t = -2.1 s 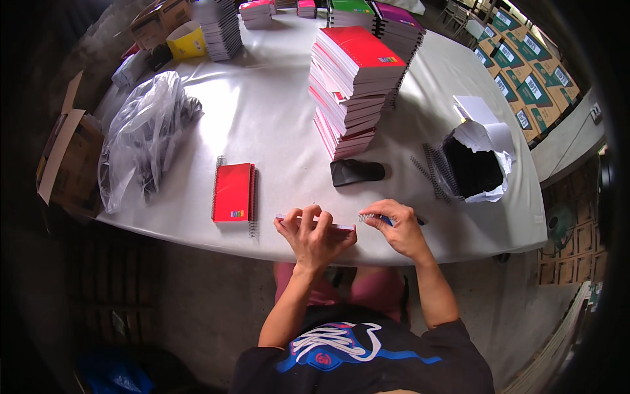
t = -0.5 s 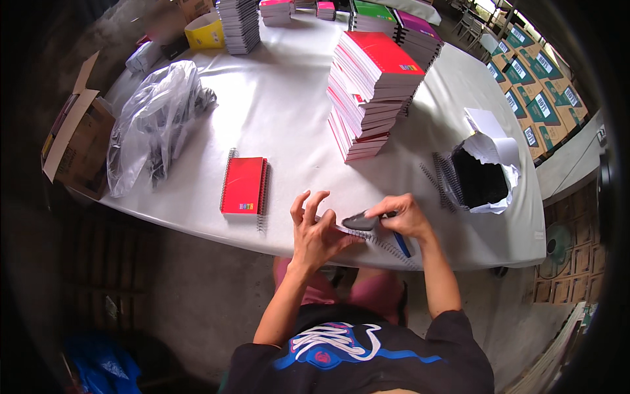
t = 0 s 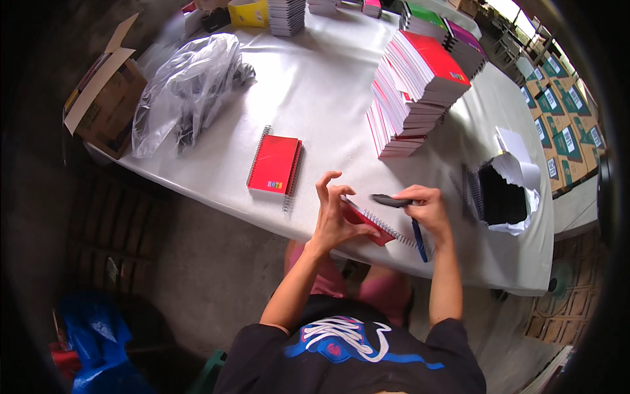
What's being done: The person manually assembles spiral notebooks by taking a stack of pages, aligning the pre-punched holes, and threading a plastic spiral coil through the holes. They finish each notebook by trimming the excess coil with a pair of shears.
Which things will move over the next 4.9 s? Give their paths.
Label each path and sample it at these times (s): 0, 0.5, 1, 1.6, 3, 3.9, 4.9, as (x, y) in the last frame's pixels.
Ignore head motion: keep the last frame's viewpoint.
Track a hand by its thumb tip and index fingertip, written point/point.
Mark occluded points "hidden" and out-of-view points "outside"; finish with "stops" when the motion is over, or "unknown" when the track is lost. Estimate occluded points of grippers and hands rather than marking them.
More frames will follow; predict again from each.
red notebook: (367, 224) (364, 221) (369, 217) (365, 199) (327, 136) (282, 164) (278, 162)
red notebook: (434, 58) (434, 58) (434, 58) (434, 58) (434, 58) (434, 58) (347, 207)
spiral coil: (385, 226) (382, 228) (375, 212) (373, 194) (325, 143) (262, 157) (260, 155)
black rubber pad: (393, 201) (390, 215) (403, 174) (417, 174) stops
blue-handled cutters: (419, 235) (419, 235) (419, 235) (390, 233) (434, 239) stops
left hand: (376, 232)/(350, 189) (376, 229)/(340, 189) (365, 209)/(339, 192) (365, 206)/(338, 174) (270, 195)/(242, 173) (276, 195)/(268, 175) (358, 209)/(357, 201)
right hand: (408, 213)/(394, 197) (392, 219)/(378, 207) (415, 192)/(413, 172) (379, 251)/(391, 222) (322, 113)/(315, 98) (474, 56)/(485, 51) (454, 186)/(468, 176)

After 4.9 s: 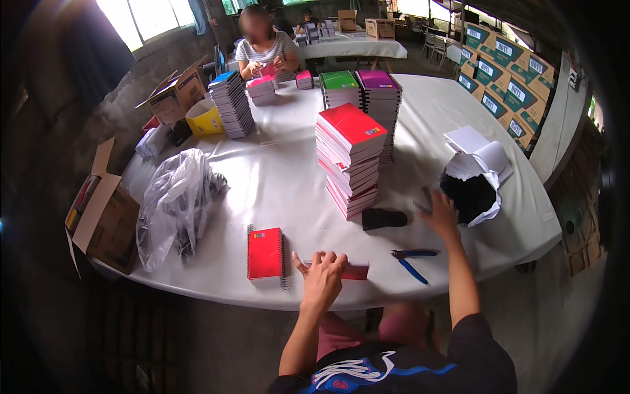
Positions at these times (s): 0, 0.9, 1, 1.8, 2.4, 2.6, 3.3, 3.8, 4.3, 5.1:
red notebook: (335, 269) (340, 276) (340, 277) (346, 271) (352, 276) (349, 277) (352, 274) (352, 276) (354, 277) (360, 270)
spiral coil: hidden (390, 265) (389, 266) (387, 268) (397, 278) (392, 279) (397, 281) (393, 277) (391, 271) (382, 269)
black rubber pad: (384, 219) (384, 219) (384, 219) (384, 219) (387, 221) (405, 265) (402, 268) (390, 268) (382, 261) (389, 257)
left hand: (345, 267)/(342, 261) (369, 274)/(349, 272) (368, 275)/(349, 272) (372, 272)/(352, 262) (374, 278)/(347, 269) (371, 278)/(344, 271) (370, 277)/(343, 271) (369, 277)/(344, 270) (370, 275)/(346, 271) (366, 273)/(339, 254)
right hand: (424, 210)/(434, 195) (380, 268)/(374, 262) (378, 269)/(372, 262) (374, 273)/(370, 249) (390, 226)/(390, 215) (404, 255)/(396, 251) (390, 262)/(384, 260) (384, 266)/(380, 260) (385, 267)/(379, 260) (378, 257)/(365, 254)

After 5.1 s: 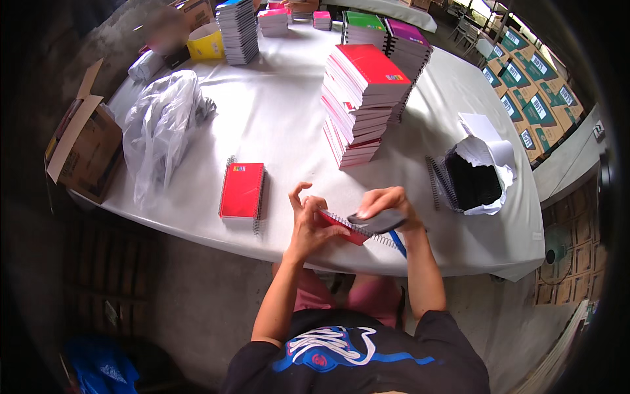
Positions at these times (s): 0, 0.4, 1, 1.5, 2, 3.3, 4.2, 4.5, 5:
red notebook: (342, 228) (339, 224) (341, 222) (342, 216) (337, 212) (333, 211) (285, 187) (238, 190) (243, 186)
spiral coil: (367, 232) (356, 226) (350, 213) (347, 200) (342, 197) (337, 194) (265, 173) (221, 183) (227, 178)
black rubber pad: (378, 222) (359, 209) (383, 182) stops
blue-handled cutters: (398, 238) (398, 238) (398, 238) (400, 236) (356, 237) (405, 230) (411, 232) stops
left hand: (347, 233)/(322, 206) (346, 231)/(311, 198) (324, 209)/(308, 193) (321, 207)/(289, 184) (324, 210)/(276, 185) (305, 207)/(260, 187) (278, 257)/(272, 254) (294, 259)/(293, 251) (234, 233)/(215, 211)
right hand: (364, 218)/(351, 212) (352, 215)/(338, 206) (393, 198)/(399, 172) (387, 240)/(395, 218) (346, 246)/(350, 221) (394, 235)/(404, 216) (304, 149)/(304, 141) (249, 173)/(253, 154) (417, 52)/(436, 46)

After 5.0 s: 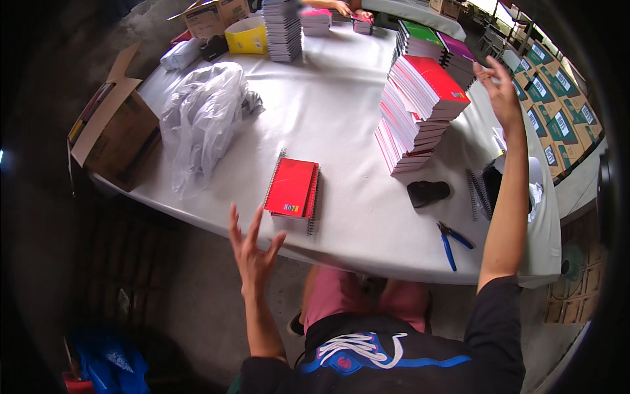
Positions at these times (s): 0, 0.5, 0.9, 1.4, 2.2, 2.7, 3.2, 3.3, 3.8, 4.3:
red notebook: (435, 79) (421, 73) (427, 67) (452, 43) (369, 211) (369, 228) (370, 227) (370, 226) (375, 227) (380, 233)
spiral coil: hidden hidden hidden hidden hidden (467, 183) (419, 225) (418, 228) (421, 237) (422, 246)
left hand: (279, 235)/(260, 212) (296, 218)/(277, 195) (299, 207)/(270, 187) (442, 109)/(415, 69) (367, 216)/(374, 206) (397, 234)/(378, 222) (397, 232)/(382, 221) (397, 232)/(382, 220) (399, 240)/(381, 223) (399, 241)/(375, 227)
right hand: (467, 69)/(480, 63) (425, 90)/(446, 62) (430, 80)/(447, 58) (461, 68)/(457, 60) (448, 191)/(462, 173) (463, 199)/(460, 180) (415, 227)/(414, 219) (414, 230)/(412, 222) (412, 237)/(407, 230) (426, 199)/(422, 186)

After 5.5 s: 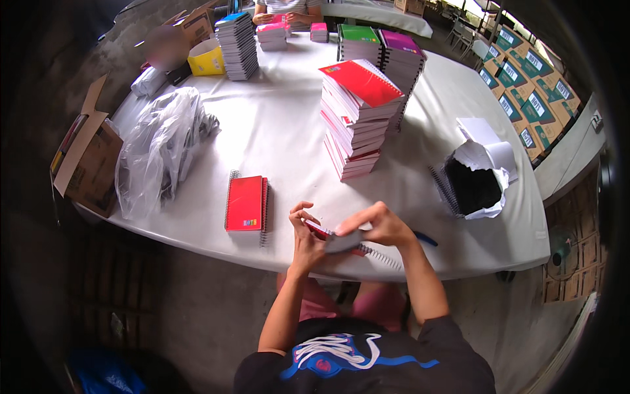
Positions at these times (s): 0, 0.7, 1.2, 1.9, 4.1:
red notebook: (335, 239) (339, 234) (340, 219) (326, 216) (245, 202)
spiral coil: (367, 251) (347, 225) (347, 214) (331, 208) (229, 197)
black rubber pad: (345, 241) (373, 183) (378, 188) stops
blue-handled cutters: (418, 237) (418, 237) (372, 250) (362, 242) (416, 234)
left hand: (350, 245)/(310, 214) (330, 225)/(308, 215) (333, 225)/(295, 204) (316, 221)/(278, 205) (227, 230)/(201, 213)
right hand: (362, 228)/(343, 220) (387, 206)/(387, 183) (370, 261)/(372, 237) (361, 251)/(360, 231) (367, 62)/(406, 41)

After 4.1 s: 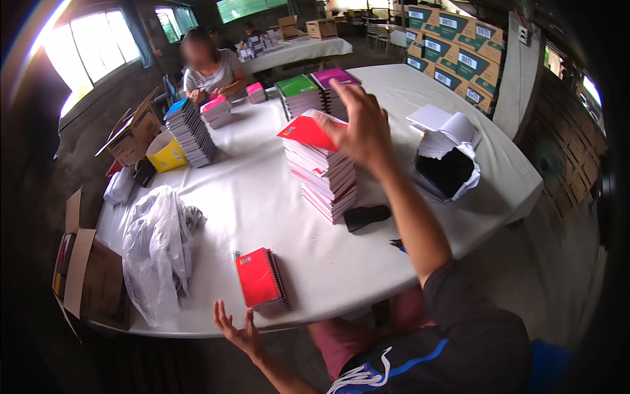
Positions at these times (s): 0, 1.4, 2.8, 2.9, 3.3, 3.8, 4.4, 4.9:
red notebook: (314, 131) (346, 272) (347, 272) (347, 273) (347, 273) (350, 274) (350, 282) (350, 281)
spiral coil: hidden hidden (387, 254) (388, 255) (397, 255) (399, 266) (400, 269) (391, 271)
black rubber pad: (367, 217) (367, 217) (367, 217) (367, 217) (367, 217) (367, 217) (382, 271) (395, 259)
left hand: (250, 307)/(219, 301) (366, 266)/(345, 266) (376, 267)/(356, 270) (373, 269)/(356, 271) (373, 267)/(356, 269) (373, 274)/(358, 262) (375, 281)/(355, 279) (361, 280)/(346, 277)
right hand: (314, 115)/(338, 81) (408, 188)/(408, 183) (384, 264)/(380, 256) (383, 265)/(380, 258) (387, 263)/(382, 259) (388, 265)/(377, 257) (395, 265)/(385, 264) (400, 259)/(391, 256)

